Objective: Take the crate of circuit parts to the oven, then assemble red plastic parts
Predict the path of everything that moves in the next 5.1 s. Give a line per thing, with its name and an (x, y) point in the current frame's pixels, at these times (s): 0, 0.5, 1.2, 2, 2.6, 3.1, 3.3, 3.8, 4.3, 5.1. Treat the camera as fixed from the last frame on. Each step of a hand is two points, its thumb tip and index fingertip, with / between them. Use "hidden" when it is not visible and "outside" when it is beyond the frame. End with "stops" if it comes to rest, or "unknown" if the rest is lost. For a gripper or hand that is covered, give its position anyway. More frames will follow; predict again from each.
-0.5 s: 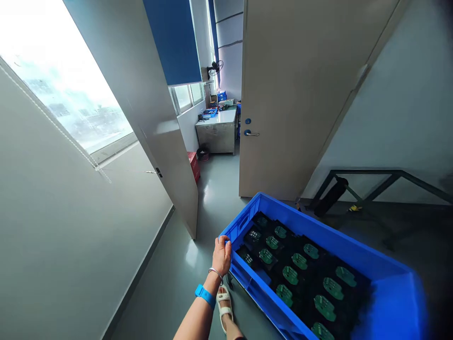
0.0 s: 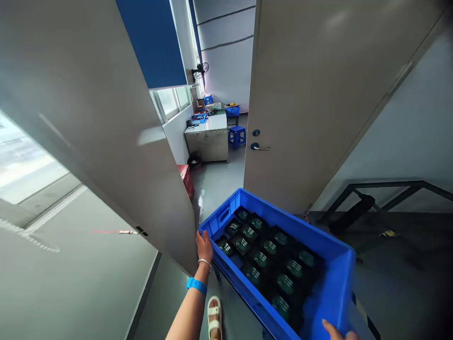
blue crate of circuit parts: (275, 264) (238, 228) (216, 187) (229, 151) (248, 133) (262, 120) (265, 117) (271, 108) (271, 103) (265, 97)
green metal cart: hidden hidden (222, 219) (223, 167) (239, 145) (255, 131) (260, 127) (268, 116) (271, 111) (265, 102)
left hand: (204, 230)/(198, 229) (222, 245)/(215, 235) (193, 206)/(194, 201) (208, 155)/(211, 154) (231, 135)/(234, 134) (248, 123)/(249, 122) (252, 119)/(253, 118) (260, 112)/(260, 111) unknown

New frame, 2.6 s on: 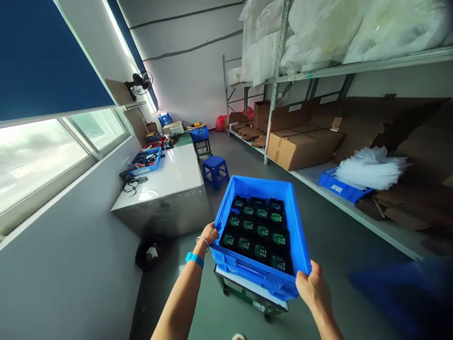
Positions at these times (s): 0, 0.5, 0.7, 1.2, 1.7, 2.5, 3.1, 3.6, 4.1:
blue crate of circuit parts: (259, 234) (264, 173) (263, 161) (259, 138) (251, 128) (236, 118) (226, 114) (220, 112) (215, 112)
green metal cart: (251, 295) (261, 202) (262, 185) (260, 154) (255, 139) (238, 125) (229, 119) (225, 115) (222, 113)
left hand: (216, 237)/(220, 229) (237, 178)/(239, 175) (240, 167)/(241, 165) (244, 145)/(244, 144) unknown
right hand: (305, 270)/(312, 261) (291, 182)/(296, 178) (288, 168)/(292, 164) (279, 139)/(279, 138) (266, 125)/(266, 125) (246, 116)/(246, 117) (234, 113)/(234, 113) (227, 111)/(226, 111) (221, 110)/(219, 110)

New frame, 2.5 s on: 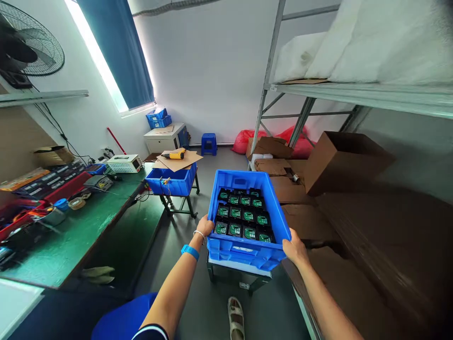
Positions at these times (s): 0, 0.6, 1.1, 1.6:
blue crate of circuit parts: (244, 219) (234, 161) (229, 143) (224, 135)
green metal cart: (239, 275) (235, 183) (234, 157) (235, 143)
left hand: (212, 227)/(214, 224) (216, 169)/(217, 167) (217, 152)/(217, 151) (220, 143)/(218, 144)
right hand: (287, 240)/(287, 230) (257, 165)/(257, 163) (246, 144)/(245, 143) (237, 134)/(234, 133)

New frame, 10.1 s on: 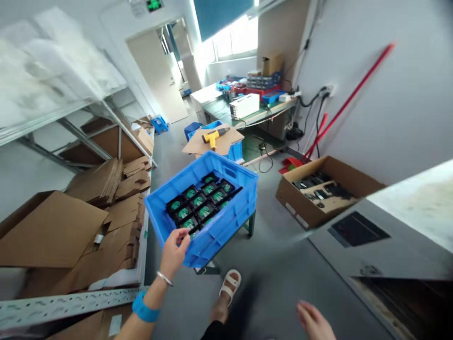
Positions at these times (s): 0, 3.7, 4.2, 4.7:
blue crate of circuit parts: (202, 203) outside outside outside
left hand: (186, 235)/(186, 232) outside outside outside

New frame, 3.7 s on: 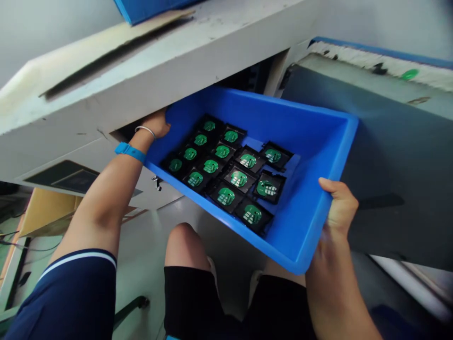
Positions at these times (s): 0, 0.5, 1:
blue crate of circuit parts: (248, 170) (230, 143) (204, 119)
left hand: (172, 127)/(168, 107) (188, 172)/(179, 162) (188, 155)/(169, 146)

